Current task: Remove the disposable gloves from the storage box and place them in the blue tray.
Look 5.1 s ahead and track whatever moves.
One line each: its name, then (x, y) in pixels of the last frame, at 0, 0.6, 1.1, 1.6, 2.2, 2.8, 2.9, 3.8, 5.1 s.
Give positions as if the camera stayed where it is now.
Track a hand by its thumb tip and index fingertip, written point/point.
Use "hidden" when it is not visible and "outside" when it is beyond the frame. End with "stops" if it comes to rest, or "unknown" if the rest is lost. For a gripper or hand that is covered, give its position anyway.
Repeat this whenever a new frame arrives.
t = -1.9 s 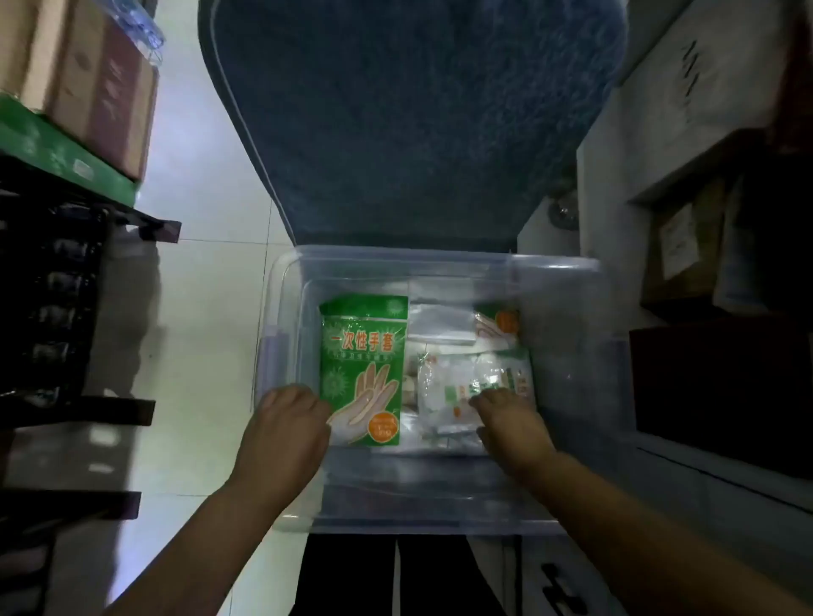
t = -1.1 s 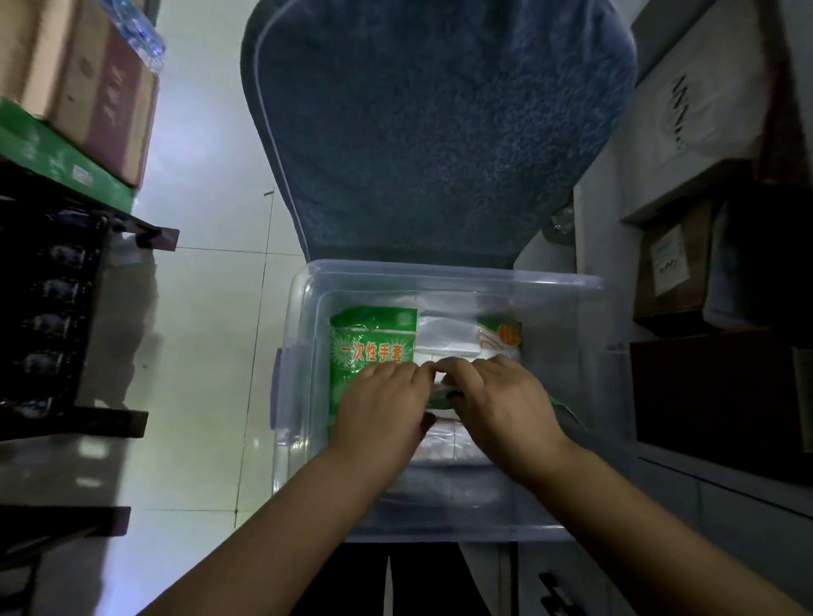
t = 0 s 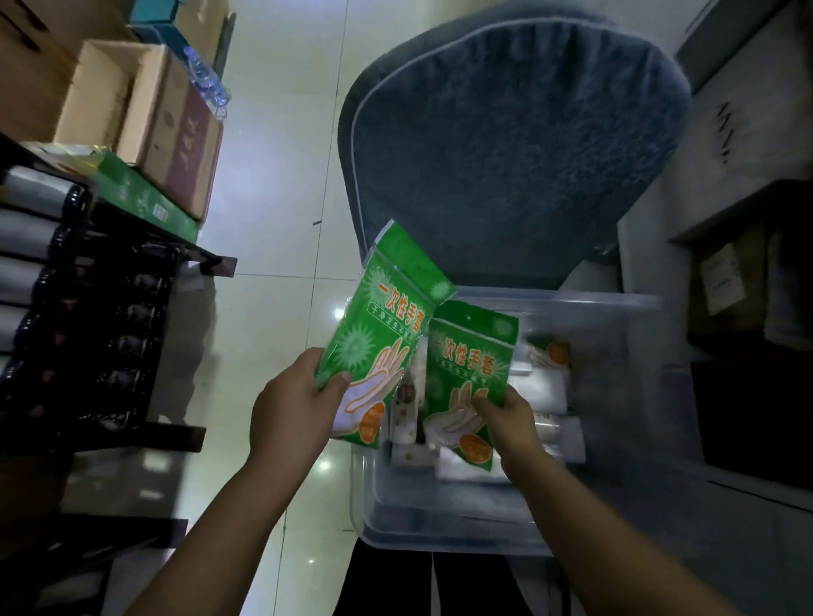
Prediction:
green disposable glove pack: (379, 337) (782, 369) hidden hidden hidden hidden hidden hidden hidden
green disposable glove pack: (467, 384) outside hidden hidden hidden hidden hidden hidden hidden
left hand: (338, 374)/(335, 373) (674, 384)/(709, 379) unknown
right hand: (475, 399)/(473, 390) outside/(809, 413) unknown

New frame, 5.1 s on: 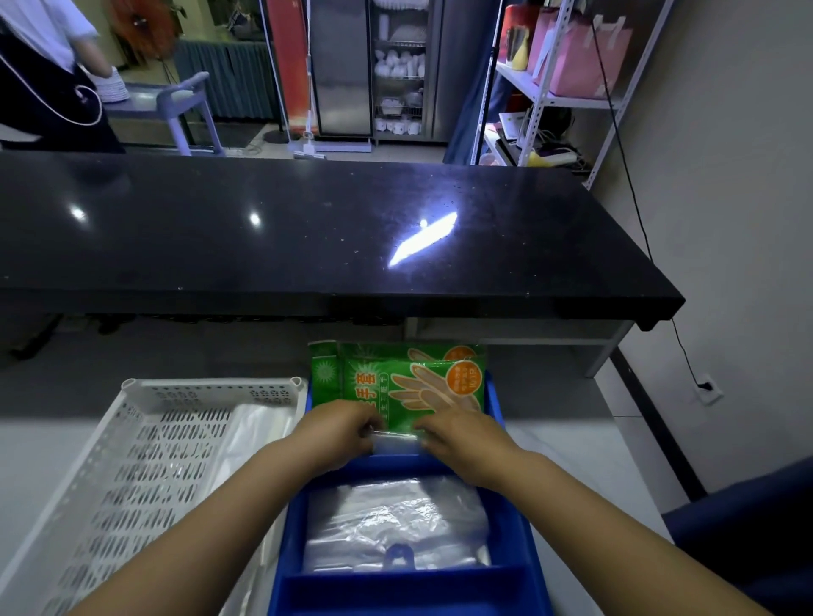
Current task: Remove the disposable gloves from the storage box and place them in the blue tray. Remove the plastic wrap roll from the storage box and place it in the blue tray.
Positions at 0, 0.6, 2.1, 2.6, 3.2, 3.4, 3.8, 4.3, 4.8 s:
left hand: (370, 441)/(375, 437) (318, 404)/(327, 394) unknown
right hand: (421, 439)/(417, 440) (468, 415)/(454, 408) outside outside outside outside outside outside outside

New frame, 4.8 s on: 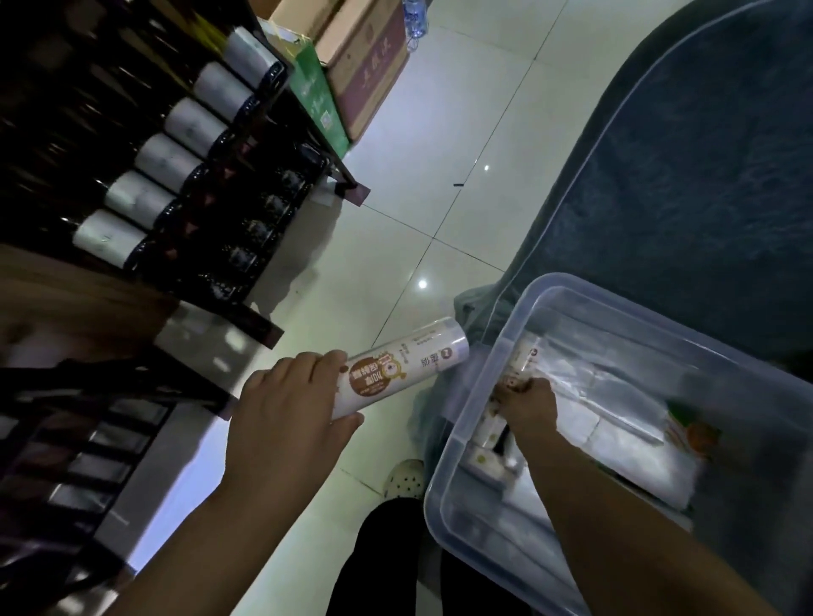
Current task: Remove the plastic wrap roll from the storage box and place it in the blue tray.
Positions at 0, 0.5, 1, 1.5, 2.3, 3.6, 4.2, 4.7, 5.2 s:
labelled plastic wrap roll: (387, 368) (488, 375) hidden hidden hidden hidden hidden hidden hidden
labelled plastic wrap roll: (508, 387) (661, 458) hidden hidden hidden hidden hidden hidden hidden
left hand: (351, 435)/(336, 370) (413, 475)/(409, 378) unknown
right hand: (494, 385)/(506, 389) (654, 466)/(680, 438) unknown

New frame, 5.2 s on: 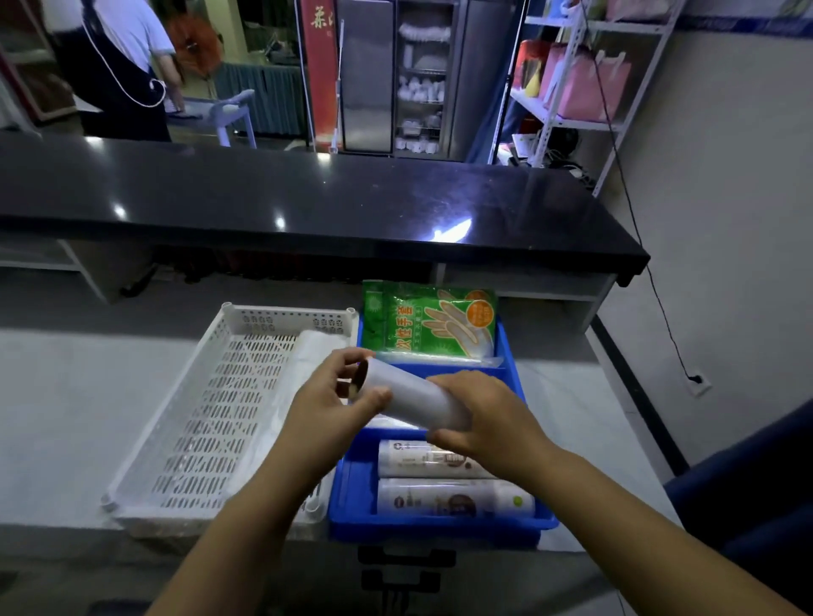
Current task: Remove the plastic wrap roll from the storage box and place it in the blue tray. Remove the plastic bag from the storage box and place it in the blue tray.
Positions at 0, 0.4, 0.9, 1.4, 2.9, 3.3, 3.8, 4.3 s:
plain translucent plastic roll: (413, 396) (443, 469) (438, 467) (452, 472) stops
left hand: (386, 388)/(379, 355) (353, 388)/(362, 384) (345, 423)/(345, 413) outside outside outside outside outside
right hand: (424, 438)/(422, 381) (452, 492)/(442, 442) (438, 468)/(428, 430) (267, 541)/(253, 532) outside outside outside outside

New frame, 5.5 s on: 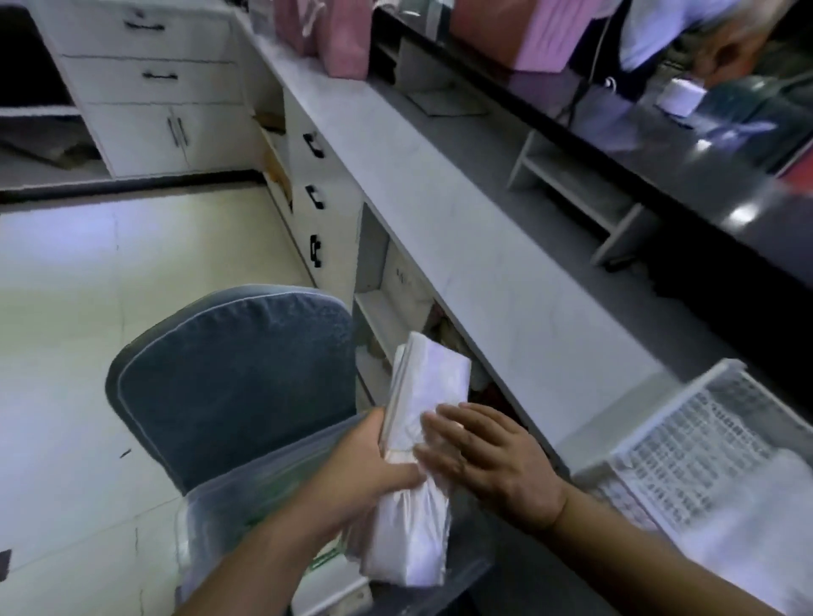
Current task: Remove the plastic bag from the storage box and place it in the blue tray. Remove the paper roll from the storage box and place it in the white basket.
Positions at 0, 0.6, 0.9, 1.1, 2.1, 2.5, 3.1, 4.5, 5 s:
banded bundle of clear plastic bags: (409, 464) (726, 547) outside outside outside outside outside outside outside
banded bundle of clear plastic bags: (426, 455) (781, 555) outside outside outside outside outside outside outside
left hand: (429, 474)/(420, 417) (773, 563)/(795, 544) outside outside outside outside outside outside (759, 591)/(736, 588)
right hand: (440, 465)/(416, 438) outside outside outside outside outside outside outside outside

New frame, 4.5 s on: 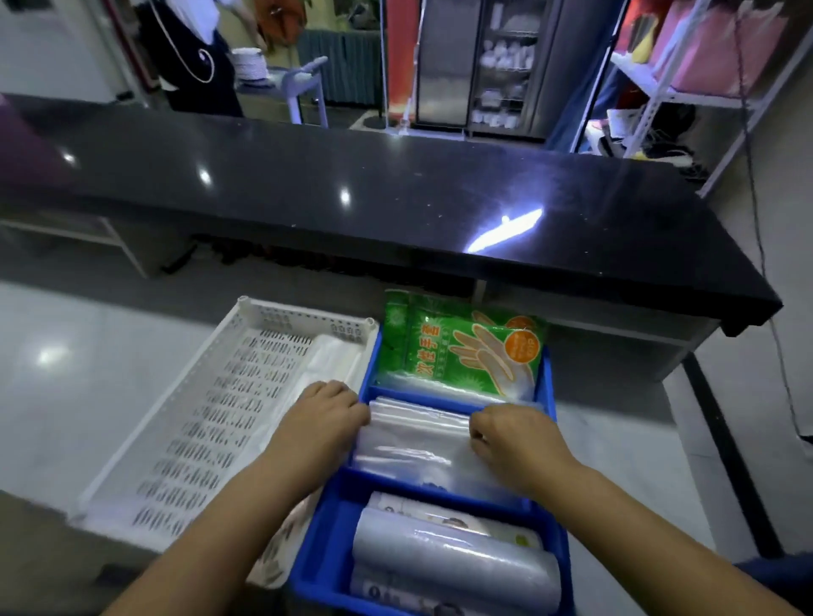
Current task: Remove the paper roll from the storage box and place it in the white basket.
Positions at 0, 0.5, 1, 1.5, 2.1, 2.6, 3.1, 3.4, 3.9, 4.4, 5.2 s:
loose clear plastic bags: (426, 457) hidden hidden hidden hidden hidden hidden hidden hidden hidden (285, 578)
long white banded bundle: hidden hidden outside outside outside outside outside outside outside outside (129, 500)
left hand: (335, 459)/(353, 444) (66, 592)/(79, 593) outside outside outside outside outside outside outside outside outside
right hand: (474, 432)/(478, 436) (270, 471)/(277, 471) outside outside outside outside outside outside outside outside (94, 499)/(89, 520)

